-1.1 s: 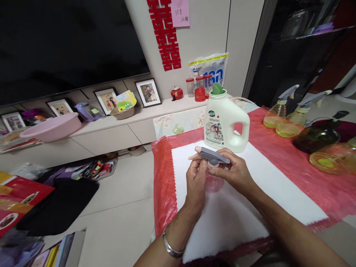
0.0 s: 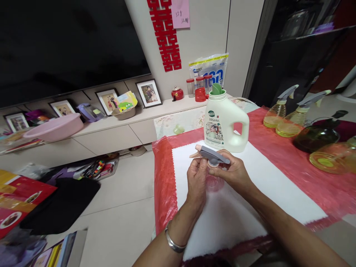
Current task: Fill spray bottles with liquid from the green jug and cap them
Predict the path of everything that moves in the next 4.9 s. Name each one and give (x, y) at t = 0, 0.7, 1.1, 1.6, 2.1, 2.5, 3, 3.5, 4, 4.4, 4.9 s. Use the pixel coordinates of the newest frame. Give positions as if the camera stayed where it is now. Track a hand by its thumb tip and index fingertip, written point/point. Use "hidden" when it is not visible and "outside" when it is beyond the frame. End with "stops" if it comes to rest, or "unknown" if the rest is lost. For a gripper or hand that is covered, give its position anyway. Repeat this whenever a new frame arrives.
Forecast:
pink spray bottle with gray trigger: (214, 176) (212, 174) (212, 174) (220, 169) (283, 138) (285, 135) (282, 134) stops
left hand: (206, 158)/(209, 160) (200, 165)/(205, 160) (198, 165)/(204, 163) (203, 167)/(207, 164) (212, 171)/(209, 168) (213, 172)/(210, 169) (215, 173)/(209, 169) (214, 173)/(209, 170) (218, 180)/(217, 177) (206, 181)/(212, 184) (198, 187)/(201, 177)

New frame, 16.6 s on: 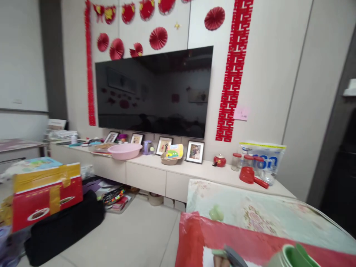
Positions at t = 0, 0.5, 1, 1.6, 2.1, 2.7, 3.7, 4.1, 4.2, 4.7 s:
translucent yellow bottle: hidden hidden outside outside outside outside outside outside outside (355, 266)
gray spray head with pale green collar: (232, 257) (232, 262) (217, 255) (218, 244) stops
left hand: (213, 228)/(211, 220) (237, 266)/(234, 264) (225, 258)/(219, 246) (224, 255)/(219, 249) (226, 255)/(220, 250) stops

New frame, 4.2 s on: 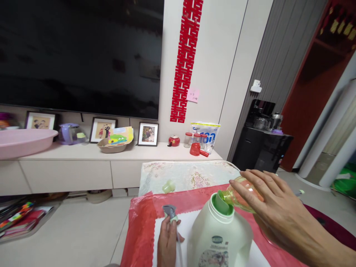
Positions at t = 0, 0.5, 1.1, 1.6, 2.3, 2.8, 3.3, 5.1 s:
translucent yellow bottle: (247, 194) (246, 193) (246, 193) (246, 191) (246, 187) (247, 185) (248, 184) outside
gray spray head with pale green collar: (170, 213) (170, 213) (170, 213) (171, 213) (170, 213) (170, 213) (171, 213) (143, 243)
left hand: (176, 220)/(173, 217) (176, 220)/(173, 217) (176, 220)/(174, 217) (176, 220)/(173, 217) (175, 220)/(173, 217) (175, 220)/(173, 217) (176, 220)/(173, 217) (150, 245)/(147, 245)
right hand: (256, 198)/(233, 183) (256, 197)/(232, 184) (256, 197)/(232, 185) (249, 197)/(231, 186) (249, 199)/(232, 186) (250, 196)/(234, 186) (245, 192)/(231, 185) outside

